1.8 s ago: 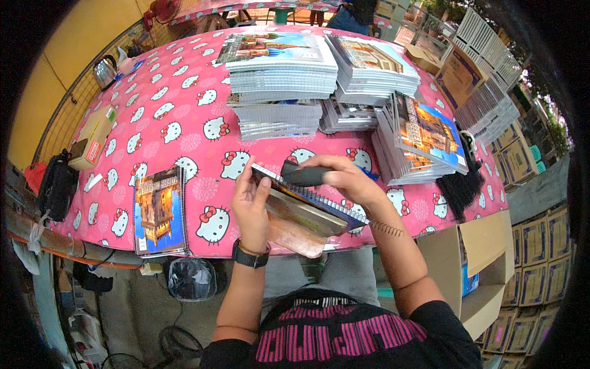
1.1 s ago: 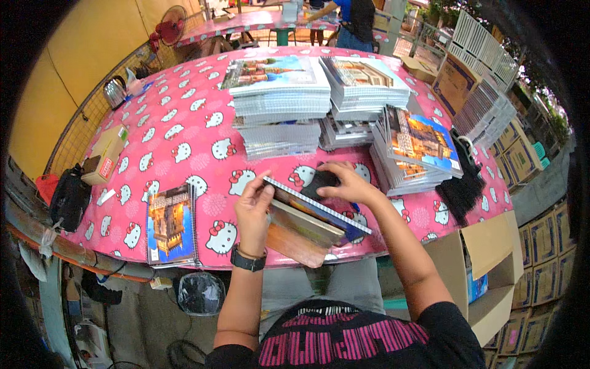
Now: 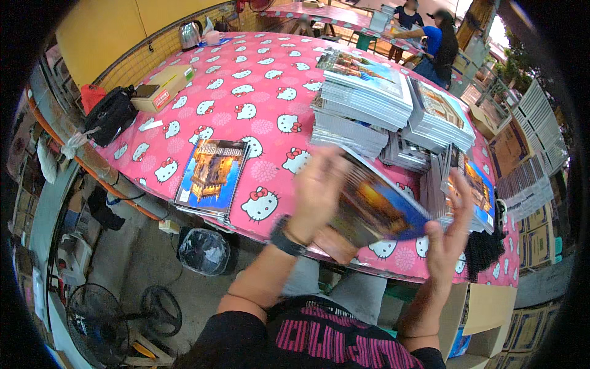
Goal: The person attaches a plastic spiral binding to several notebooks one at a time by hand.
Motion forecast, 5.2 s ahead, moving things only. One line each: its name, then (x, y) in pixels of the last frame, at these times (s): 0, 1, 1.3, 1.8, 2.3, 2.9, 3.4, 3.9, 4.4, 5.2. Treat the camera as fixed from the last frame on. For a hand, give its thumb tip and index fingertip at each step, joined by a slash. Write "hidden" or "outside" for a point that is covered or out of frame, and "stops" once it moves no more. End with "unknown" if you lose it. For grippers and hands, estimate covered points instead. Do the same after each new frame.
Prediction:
blue castle-cover notebook: (378, 203) (215, 169) stops
blue castle-cover notebook: (476, 184) (478, 191) (480, 189) (373, 137) (378, 179) (375, 199) (357, 214) (347, 203) (353, 209) (358, 202)
black spiral coil: (387, 180) (239, 176) stops
left hand: (334, 162)/(334, 156) (314, 180)/(309, 167) (376, 207)/(383, 195) (317, 148)/(312, 124) (329, 168)/(327, 151) (336, 172)/(338, 156) (310, 175)/(309, 163) (312, 166)/(309, 149) (315, 162)/(321, 165) (386, 240)/(387, 213)
right hand: (433, 203)/(446, 190) (454, 202)/(457, 191) (455, 207)/(457, 197) (387, 299)/(396, 296) (382, 322)/(380, 321) (390, 232)/(396, 221) (381, 252)/(382, 239) (470, 249)/(479, 240) (487, 240)/(488, 239) (428, 251)/(429, 231)

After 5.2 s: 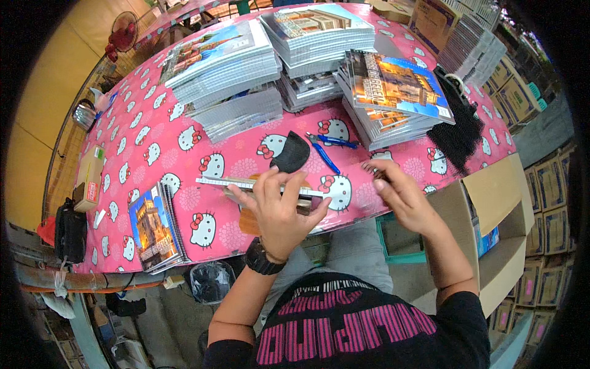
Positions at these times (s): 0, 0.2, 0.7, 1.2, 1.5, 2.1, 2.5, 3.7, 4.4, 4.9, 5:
blue castle-cover notebook: (258, 187) (255, 187) (253, 187) (247, 188) (251, 187) (247, 185) (249, 186) (255, 188) (272, 184) (278, 183) (281, 182)
black rubber pad: (291, 153) (291, 153) (291, 153) (291, 153) (291, 153) (285, 155) (336, 182) (316, 193) (292, 166) (285, 163) (281, 153)
black spiral coil: (376, 173) (354, 184) (336, 192) (333, 190) (327, 196) hidden hidden (313, 207) (310, 196) (309, 185) (304, 180)
left hand: (323, 198)/(302, 174) (322, 194)/(304, 170) (307, 200)/(307, 189) (311, 203)/(310, 192) (317, 201)/(312, 191) (317, 213)/(315, 200) (320, 211)/(315, 201) (265, 194)/(198, 163) (248, 178)/(211, 156) (252, 176)/(216, 157) (256, 177)/(217, 159)
right hand: (375, 186)/(366, 161) (351, 192)/(339, 174) (336, 199)/(324, 185) (333, 204)/(314, 177) (330, 197)/(316, 172) (287, 176)/(286, 143) (354, 188)/(329, 175) (315, 206)/(306, 183) (298, 170)/(284, 161) (293, 158)/(283, 154) (290, 152)/(283, 150)

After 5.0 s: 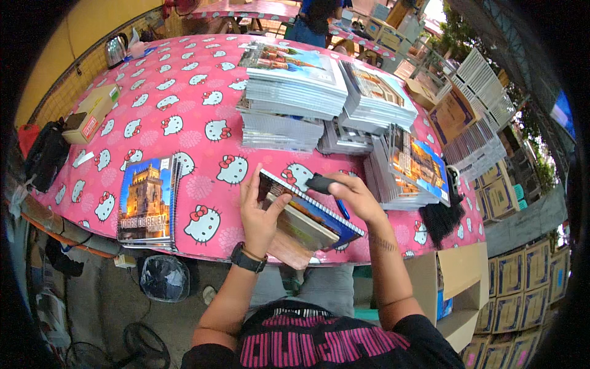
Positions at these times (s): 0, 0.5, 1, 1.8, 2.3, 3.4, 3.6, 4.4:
blue castle-cover notebook: (311, 208) (311, 208) (318, 209) (340, 229) (338, 225) (174, 179) (144, 194) (149, 196)
black rubber pad: (323, 184) (310, 176) (318, 185) hidden hidden (310, 187) stops
black spiral coil: (332, 214) (327, 208) (321, 203) (343, 205) (336, 199) (177, 156) (163, 165) (128, 191)
left hand: (290, 196)/(260, 164) (291, 197)/(261, 164) (288, 189)/(274, 163) (344, 210)/(342, 200) (339, 207)/(331, 194) (105, 121)/(120, 120) (156, 133)/(145, 146) (296, 222)/(299, 185)
right hand: (335, 187)/(319, 183) (317, 179)/(305, 177) (319, 189)/(319, 173) (347, 211)/(364, 206) (343, 205)/(349, 196) (416, 194)/(421, 189) (422, 190)/(430, 184) (423, 186)/(428, 180)

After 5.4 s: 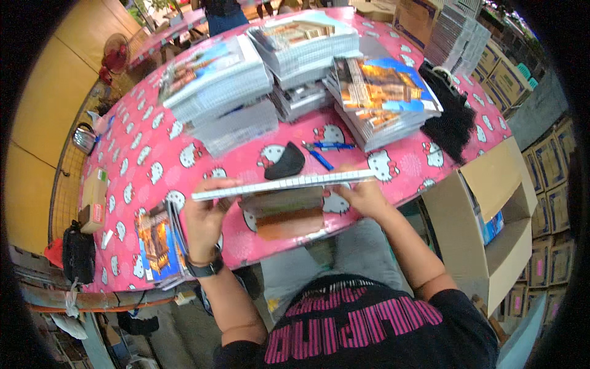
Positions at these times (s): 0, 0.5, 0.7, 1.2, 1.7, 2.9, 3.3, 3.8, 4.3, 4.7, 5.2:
blue castle-cover notebook: (284, 187) (252, 200) (258, 197) (255, 196) (264, 195) (251, 191) (249, 193) (246, 191) (242, 194) (268, 195) (264, 201)
black rubber pad: (286, 162) (286, 162) (286, 162) (286, 162) (286, 162) (286, 162) (286, 162) (282, 165) (327, 172) (338, 174) (323, 176)
black spiral coil: hidden hidden hidden hidden hidden (346, 184) (336, 193) (339, 194) (341, 194) (343, 195) (370, 210)
left hand: (232, 201)/(227, 185) (202, 192)/(201, 181) (203, 190)/(199, 178) (207, 192)/(200, 178) (214, 191)/(212, 176) (314, 198)/(312, 183) (313, 200)/(312, 186) (323, 207)/(321, 196) (326, 211)/(320, 193) (300, 203)/(284, 177) (303, 203)/(286, 182)
right hand: (331, 188)/(331, 184) (385, 171)/(384, 143) (452, 114)/(450, 109) (427, 132)/(431, 124) (433, 123)/(435, 119) (346, 190)/(339, 181) (341, 194)/(330, 186) (291, 177)/(288, 147) (335, 174)/(322, 171) (352, 185)/(341, 176) (340, 181)/(325, 173)

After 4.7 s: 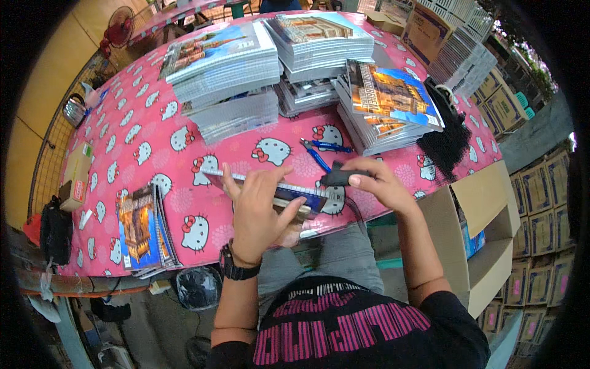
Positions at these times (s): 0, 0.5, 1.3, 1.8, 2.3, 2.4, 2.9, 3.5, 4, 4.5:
blue castle-cover notebook: (272, 189) (270, 193) (273, 189) (281, 185) (285, 183) (284, 181) (285, 187) (290, 181) (282, 190) (301, 200)
black rubber pad: (343, 177) (332, 176) (322, 174) (298, 166) (283, 162) (276, 150) (267, 153) hidden hidden hidden
black spiral coil: (343, 198) (371, 215) (341, 201) (320, 183) (311, 183) (304, 178) (295, 181) (291, 164) (284, 170) (295, 166)
left hand: (300, 201)/(288, 173) (302, 202)/(290, 179) (266, 188)/(202, 159) (270, 184)/(211, 162) (234, 174)/(221, 157) (235, 174)/(222, 156) (234, 176)/(225, 158) (267, 166)/(261, 155) (279, 180)/(274, 169) (287, 177)/(280, 161)
right hand: (354, 189)/(342, 180) (345, 184)/(328, 175) (327, 176)/(313, 167) (316, 168)/(297, 159) (292, 160)/(280, 153) (285, 157)/(279, 148) (273, 157)/(261, 152) (289, 177)/(282, 153) (284, 183)/(288, 164) (289, 183)/(293, 161)

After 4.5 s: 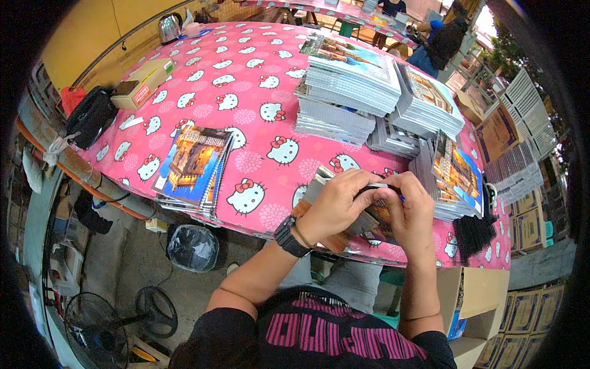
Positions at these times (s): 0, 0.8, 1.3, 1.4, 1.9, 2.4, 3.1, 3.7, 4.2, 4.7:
blue castle-cover notebook: (381, 212) (188, 163) (197, 159) stops
blue castle-cover notebook: (458, 173) (458, 173) (463, 178) (462, 178) (362, 203) (360, 187) (307, 182) (330, 188) (337, 187) (345, 188)
black spiral coil: (381, 186) (214, 166) (220, 166) stops
left hand: (376, 191)/(376, 176) (167, 189)/(157, 193) (207, 187)/(197, 174) (209, 185)/(198, 173) (316, 196)/(319, 175) (314, 170)/(322, 152) (270, 158)/(266, 137) (288, 153)/(288, 144) (378, 218)/(377, 196) (373, 216)/(377, 205)
right hand: (378, 196)/(387, 181) (437, 214)/(445, 196) (449, 200)/(457, 189) (451, 199)/(457, 189) (366, 252)/(371, 230) (377, 222)/(380, 215) (474, 225)/(474, 224) (458, 223)/(462, 221) (477, 214)/(480, 212) (413, 229)/(410, 206)

